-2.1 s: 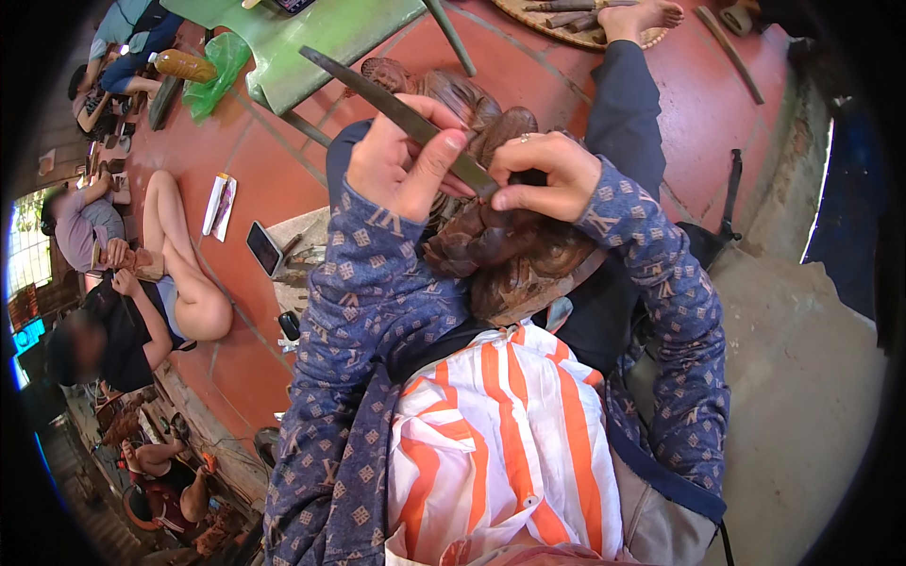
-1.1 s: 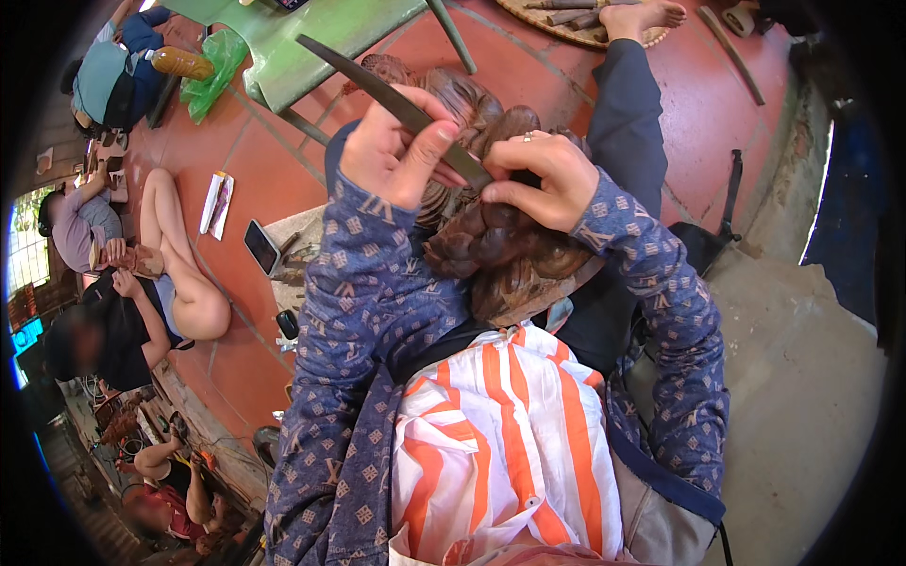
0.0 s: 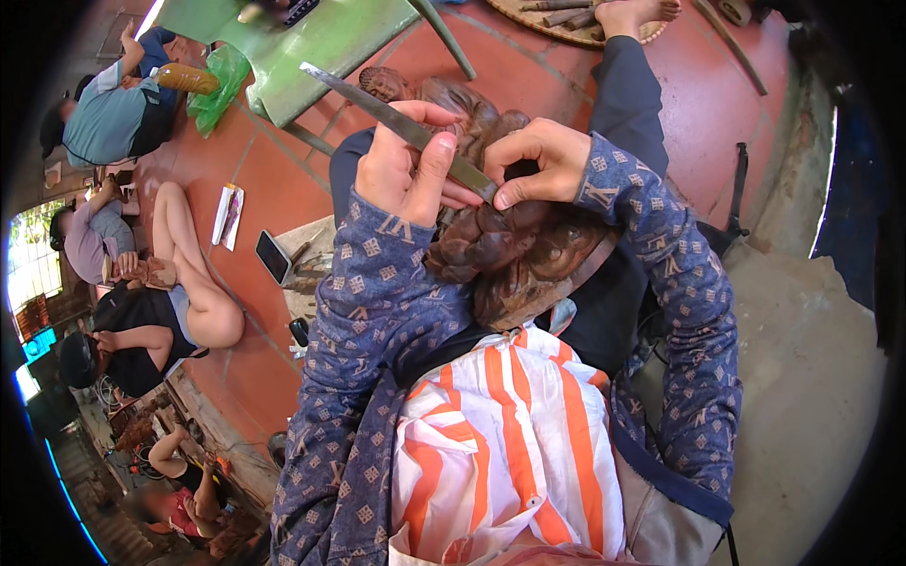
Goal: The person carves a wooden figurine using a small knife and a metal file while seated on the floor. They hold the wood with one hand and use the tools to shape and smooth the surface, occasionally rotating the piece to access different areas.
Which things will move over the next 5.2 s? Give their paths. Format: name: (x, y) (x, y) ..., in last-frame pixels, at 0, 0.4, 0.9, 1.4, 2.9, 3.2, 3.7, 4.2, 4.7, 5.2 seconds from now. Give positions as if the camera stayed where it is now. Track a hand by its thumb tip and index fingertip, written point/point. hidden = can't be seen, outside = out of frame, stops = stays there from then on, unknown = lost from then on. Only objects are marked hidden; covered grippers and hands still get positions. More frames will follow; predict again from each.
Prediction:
long flat metal carving blade: (402, 126) (402, 128) (387, 121) (414, 127) (410, 121) (410, 128) (395, 136) (374, 140) (366, 140) (362, 155)
left hand: (447, 133)/(445, 119) (440, 129)/(432, 115) (429, 124)/(423, 112) (452, 130)/(445, 117) (448, 126)/(438, 110) (452, 131)/(442, 115) (441, 138)/(427, 119) (430, 144)/(412, 115) (421, 140)/(402, 111) (422, 151)/(401, 120)
right hand: (497, 206)/(510, 183) (494, 209)/(511, 183) (480, 207)/(499, 191) (504, 215)/(512, 196) (498, 212)/(504, 197) (502, 211)/(511, 195) (493, 217)/(501, 199) (482, 216)/(493, 199) (473, 212)/(487, 196) (480, 219)/(492, 196)

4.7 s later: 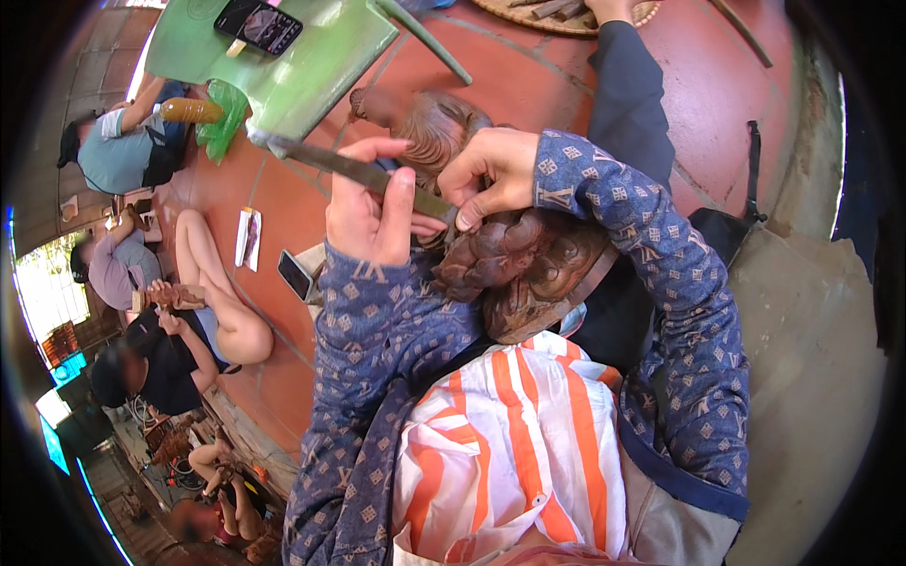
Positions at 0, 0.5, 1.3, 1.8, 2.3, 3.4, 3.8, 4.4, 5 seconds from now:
carved wooden Buddha figurine: (493, 226) (494, 227) (501, 235) (491, 229) (487, 210) (509, 194) (516, 191) (509, 194) (500, 188)
long flat metal carving blade: (357, 171) (355, 186) (369, 190) (367, 164) (439, 79) (623, 260) (650, 292) (624, 212) (627, 245)
left hand: (405, 168)/(386, 140) (407, 180)/(385, 149) (418, 189)/(402, 154) (420, 168)/(405, 134) (430, 133)/(417, 107) (523, 238)/(508, 167) (538, 247)/(528, 179) (541, 239)/(526, 179) (543, 236)/(522, 179)
right hand: (470, 228)/(482, 210) (477, 234)/(488, 210) (486, 239)/(495, 213) (484, 233)/(499, 211) (486, 177)/(502, 163) (605, 260)/(604, 227) (571, 250)/(572, 228) (535, 217)/(546, 211) (528, 241)/(537, 232)

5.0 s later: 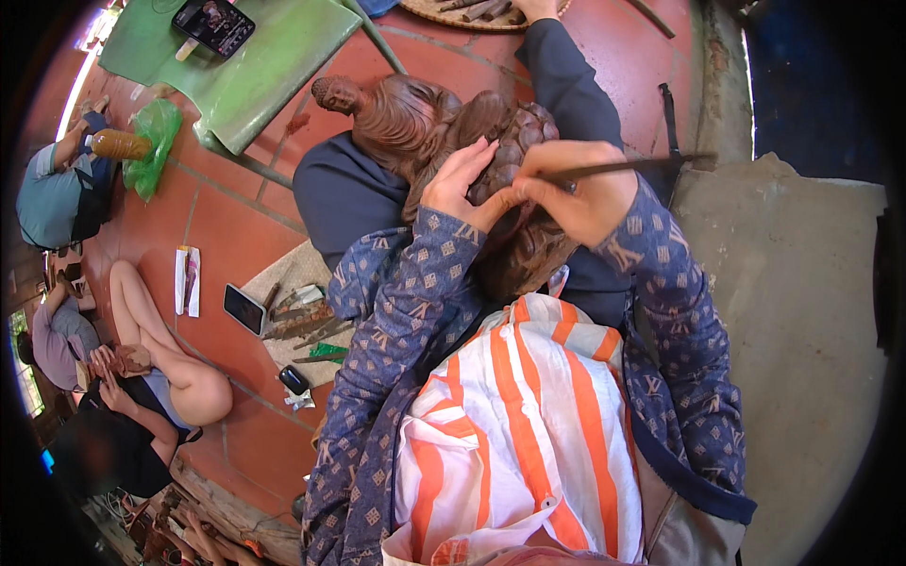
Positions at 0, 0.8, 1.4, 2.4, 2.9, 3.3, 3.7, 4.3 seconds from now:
carved wooden Buddha figurine: (474, 153) (449, 150) (455, 141) (459, 138) (462, 138) (469, 137) stops
long flat metal carving blade: (616, 167) (568, 246) (543, 214) (549, 224) (548, 257) (544, 245) (564, 219) hidden
left hand: (521, 194)/(492, 145) (521, 195)/(498, 146) (515, 193)/(497, 144) (509, 194)/(488, 149) (506, 195)/(485, 152) stops
right hand: (525, 182)/(529, 176) (526, 193)/(521, 176) (527, 195)/(525, 187) (522, 197)/(526, 191) (534, 210)/(520, 191) (523, 206)/(520, 195) stops

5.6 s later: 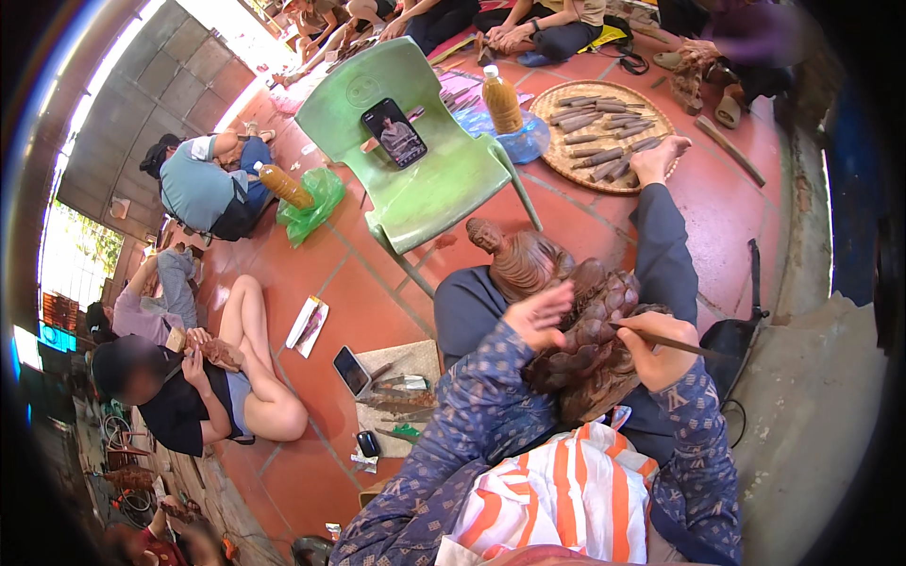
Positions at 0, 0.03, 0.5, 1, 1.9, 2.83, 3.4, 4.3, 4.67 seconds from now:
carved wooden Buddha figurine: (578, 304) (578, 304) (578, 304) (578, 304) (575, 298) (555, 317) (553, 323) (570, 309) (569, 309)
long flat metal carving blade: (665, 341) (678, 341) (690, 342) (702, 343) (685, 339) (689, 334) (689, 305) (683, 395) (627, 419)
green plastic chair: (416, 163) (416, 163) (406, 164) (387, 156) (376, 156) stops
left hand: (562, 332)/(557, 278) (546, 313)/(539, 267) (405, 221)/(419, 223) (371, 214)/(382, 213) (491, 223)/(482, 230) (477, 218)/(464, 229) (452, 247)/(440, 257) (587, 373)/(581, 292) (598, 369)/(591, 306)
right hand: (624, 333)/(625, 328) (632, 332)/(632, 326) (649, 327)/(644, 322) (660, 326)/(654, 321) (668, 312)/(660, 295) (693, 312)/(667, 303) (690, 286)/(661, 274) (638, 365)/(641, 352) (611, 381)/(609, 363)

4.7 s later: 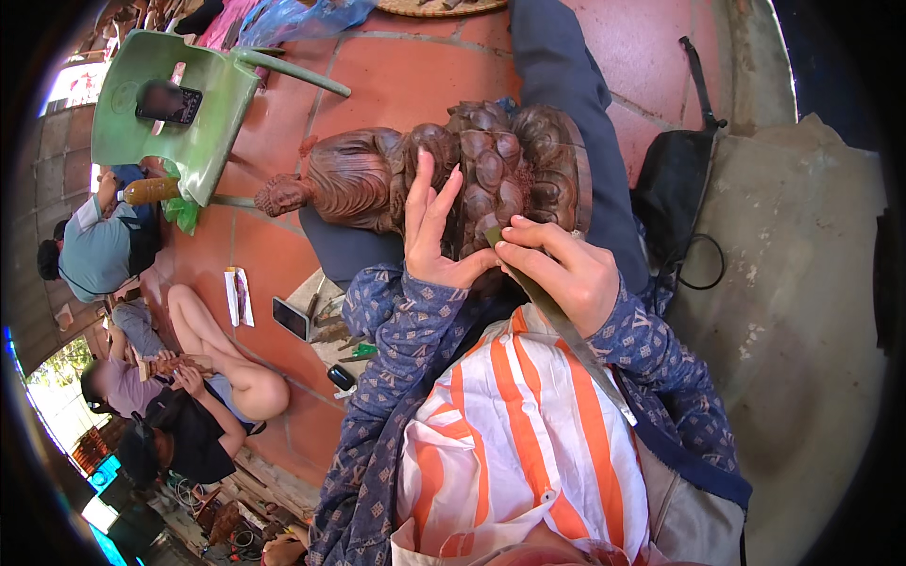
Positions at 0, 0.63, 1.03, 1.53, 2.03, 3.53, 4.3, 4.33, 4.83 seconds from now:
long flat metal carving blade: (558, 320) (561, 340) (556, 319) (571, 343) (550, 327) (561, 337) (550, 326) (546, 344) (572, 330)
left hand: (506, 247)/(462, 171) (513, 242)/(483, 177) (528, 242)/(497, 175) (533, 248)/(501, 177) (536, 247)/(504, 178) (535, 244)/(504, 178) (534, 246)/(505, 177) (534, 246)/(505, 178) (539, 252)/(501, 178)

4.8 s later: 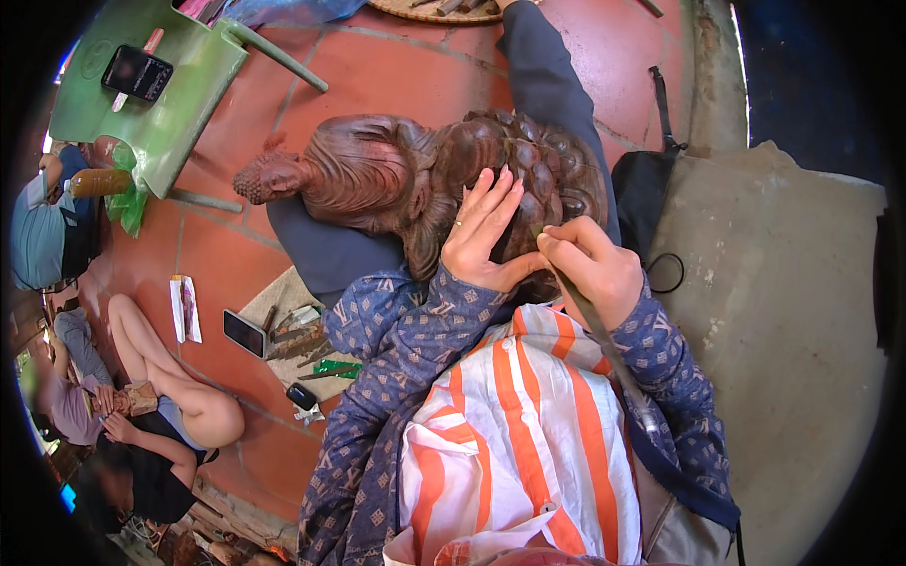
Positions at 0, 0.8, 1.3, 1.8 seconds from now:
long flat metal carving blade: (595, 325) (589, 338) (618, 320) (625, 312)

